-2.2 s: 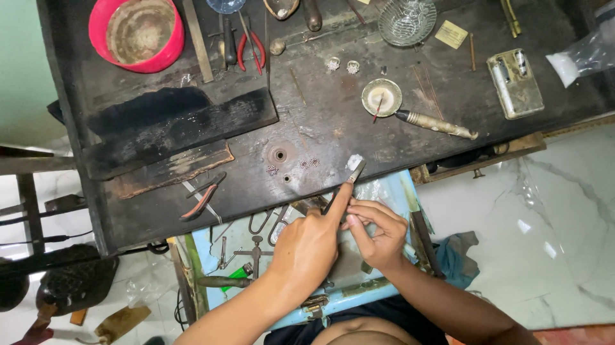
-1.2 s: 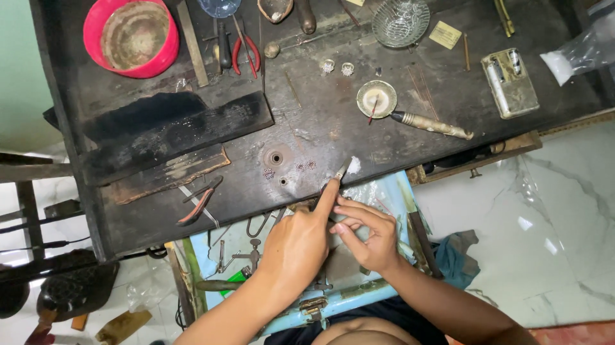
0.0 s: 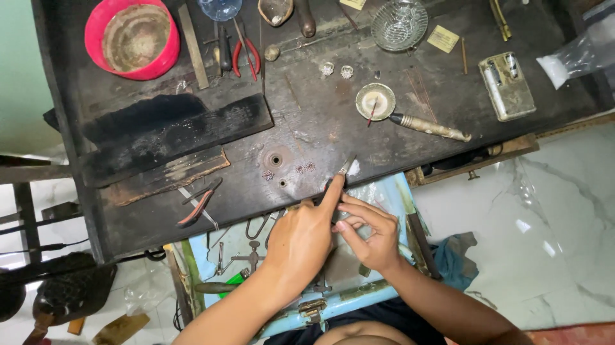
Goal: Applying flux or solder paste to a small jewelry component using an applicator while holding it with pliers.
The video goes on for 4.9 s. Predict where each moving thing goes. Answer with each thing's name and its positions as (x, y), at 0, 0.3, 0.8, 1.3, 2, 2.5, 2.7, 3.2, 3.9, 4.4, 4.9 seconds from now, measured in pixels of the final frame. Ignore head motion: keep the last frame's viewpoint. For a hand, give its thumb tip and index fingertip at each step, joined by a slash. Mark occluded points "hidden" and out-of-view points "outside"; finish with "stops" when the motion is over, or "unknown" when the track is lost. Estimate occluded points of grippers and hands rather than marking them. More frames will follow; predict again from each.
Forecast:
left hand: (323, 224)/(338, 179) (322, 230)/(336, 188) (318, 230)/(340, 188) (325, 228)/(346, 184) (327, 230)/(346, 181) (323, 242)/(343, 183) (328, 231)/(350, 181) (329, 228)/(346, 182) (320, 240)/(348, 184) (314, 242)/(343, 188) (313, 240)/(342, 190)
right hand: (345, 219)/(341, 209) (341, 224)/(336, 216) (343, 221)/(338, 215) (349, 216)/(343, 213) (349, 218)/(345, 210) (347, 220)/(342, 214) (353, 216)/(347, 211) (350, 219)/(344, 213) (352, 218)/(345, 214) (348, 220)/(342, 218) (347, 219)/(341, 221)

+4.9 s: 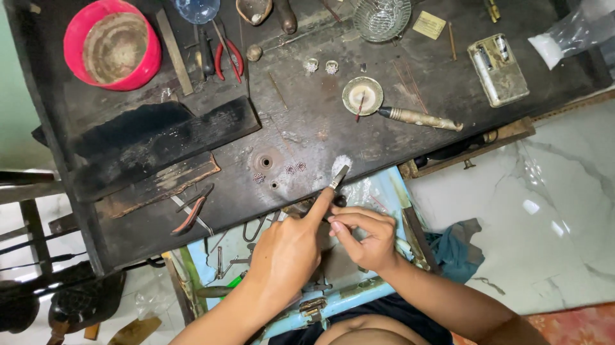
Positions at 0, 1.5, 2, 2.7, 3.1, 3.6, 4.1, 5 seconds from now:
large red-and-black pliers: (332, 188) (315, 185) (324, 177) (320, 186) (326, 179) (324, 184) (325, 183) (308, 227)
left hand: (304, 243)/(330, 190) (299, 242)/(319, 184) (312, 226)/(326, 181) (300, 238)/(324, 188) (308, 230)/(328, 178) (303, 235)/(327, 183) (310, 234)/(332, 182) (301, 257)/(312, 202)
right hand: (337, 220)/(331, 222) (326, 230)/(321, 213) (332, 221)/(327, 209) (330, 223)/(324, 215) (336, 218)/(330, 209) (334, 222)/(328, 212) (337, 218)/(332, 211) (322, 249)/(312, 209)

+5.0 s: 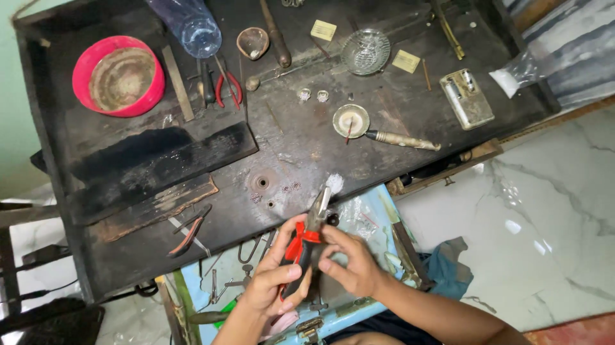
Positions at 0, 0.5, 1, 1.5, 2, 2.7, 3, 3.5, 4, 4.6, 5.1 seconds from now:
large red-and-black pliers: (306, 240) (330, 248) (528, 48) (513, 73) (510, 86) stops
small round flux bowl: (351, 121) (351, 121) (351, 121) (351, 121) (351, 121) (349, 159) (345, 224) (338, 221) (336, 217) (340, 212) (341, 212)
thin red-tipped applicator stick: (349, 131) (349, 131) (349, 131) (349, 131) (349, 131) (347, 168) (346, 233) (337, 229) (335, 223) (335, 218) (335, 218)
small flat metal scraper: (354, 278) (354, 278) (354, 278) (354, 278) (354, 278) (354, 278) (354, 278) (357, 268) (358, 290) (328, 167) (333, 183)
left hand: (299, 270)/(307, 219) (338, 286)/(312, 219) (288, 291)/(265, 239) (257, 282)/(253, 270) (268, 268)/(266, 254) (236, 268)/(235, 261) (212, 273)/(211, 274) (364, 287)/(346, 274) (353, 299)/(363, 284) (321, 175)/(322, 176) (320, 190)/(320, 195)
right hand: (319, 261)/(308, 224) (332, 269)/(330, 255) (514, 60)/(529, 56) (504, 72)/(497, 74) (398, 113)/(411, 82) (346, 185)/(343, 132) (347, 249)/(338, 198) (333, 243)/(347, 182) (332, 236)/(344, 185) (330, 232)/(360, 175) (331, 232)/(360, 175)

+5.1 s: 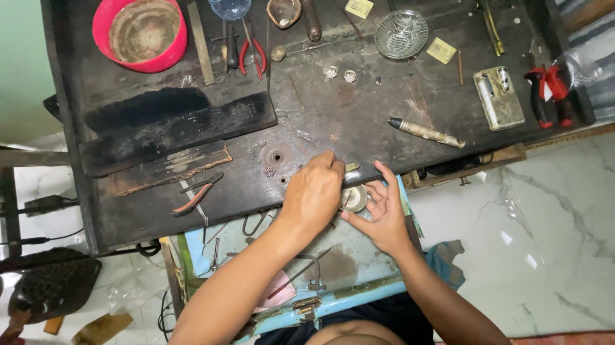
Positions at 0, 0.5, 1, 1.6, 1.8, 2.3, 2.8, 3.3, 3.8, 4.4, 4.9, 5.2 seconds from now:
small round flux bowl: (353, 198) (353, 198) (356, 198) (361, 200) (356, 204) (320, 207) (302, 184) (311, 183) (322, 175) (321, 178) (318, 180) (316, 183)
thin red-tipped applicator stick: (345, 204) (347, 204) (349, 202) (336, 207) (331, 209) (316, 214) (267, 216) (229, 181) (227, 190) stops
small flat metal scraper: (351, 167) (351, 162) (355, 179) (360, 183) (343, 201) (319, 226) (297, 249) stops
left hand: (336, 173)/(335, 178) (335, 170)/(332, 173) (340, 187)/(339, 190) (350, 198)/(345, 197) (333, 217)/(329, 213) (303, 237)/(311, 227) (258, 211)/(260, 212) (219, 193)/(211, 188) (209, 269)/(208, 268) (203, 210)/(187, 189) (211, 168)/(205, 158) (247, 62)/(242, 60)
right hand: (340, 217)/(377, 163) (341, 217)/(377, 164) (344, 217)/(380, 164) (347, 220)/(381, 167) (348, 224)/(384, 169) (315, 234)/(342, 162) (295, 210)/(317, 147) (302, 207)/(330, 150) (310, 195)/(336, 143) (309, 200)/(329, 146) (305, 204)/(320, 157) (302, 203)/(315, 162)

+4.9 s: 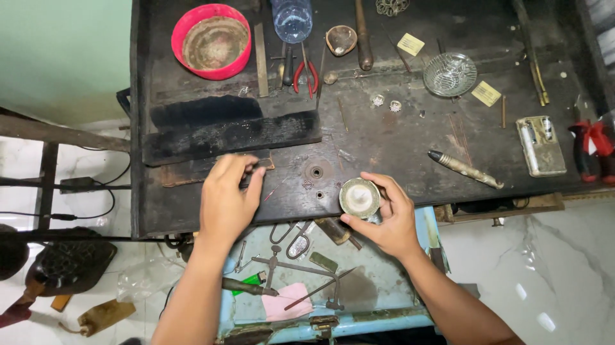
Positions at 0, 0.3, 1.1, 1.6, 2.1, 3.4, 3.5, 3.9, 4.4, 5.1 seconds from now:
small round flux bowl: (359, 197) (358, 200) (366, 195) (363, 197) (348, 201) (346, 222) stops
small red-handled snips: (306, 72) (306, 72) (306, 29) (199, 180) (260, 201) (317, 227) (318, 225) (321, 229) (323, 227) (321, 221)
left hand: (262, 172)/(259, 161) (305, 80)/(300, 77) (299, 38)/(291, 33) (198, 183)/(192, 180) (262, 197)/(281, 195) (326, 226)/(329, 223) (326, 225)/(328, 221) (328, 229)/(329, 226) (327, 231)/(331, 225) (325, 224)/(329, 219)
right hand: (343, 219)/(364, 176) (342, 217)/(360, 181) (351, 212)/(370, 176) (347, 216)/(369, 177) (328, 220)/(352, 175) (323, 239)/(337, 203) stops

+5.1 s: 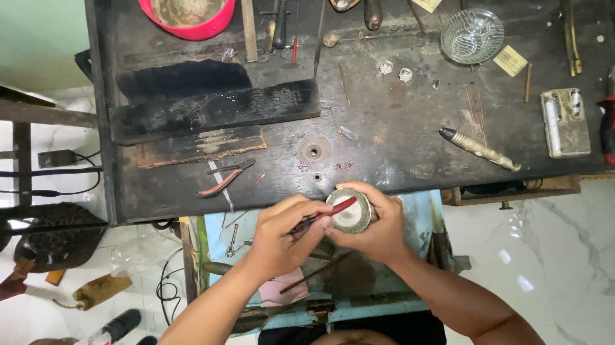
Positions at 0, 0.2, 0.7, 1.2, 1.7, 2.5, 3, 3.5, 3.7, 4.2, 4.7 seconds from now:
small red-handled snips: (324, 215) (324, 217) (322, 221) (318, 224) (319, 225) (316, 216) (315, 220) (320, 229) (324, 230) (326, 227) (319, 222)
left hand: (328, 216)/(332, 211) (329, 217)/(332, 212) (330, 221)/(333, 216) (325, 221)/(328, 220) (328, 222)/(331, 221) (322, 214)/(326, 210) (325, 217)/(328, 214) (333, 225)/(335, 224) (335, 227)/(337, 226) (334, 225)/(341, 222) (331, 220)/(334, 216)

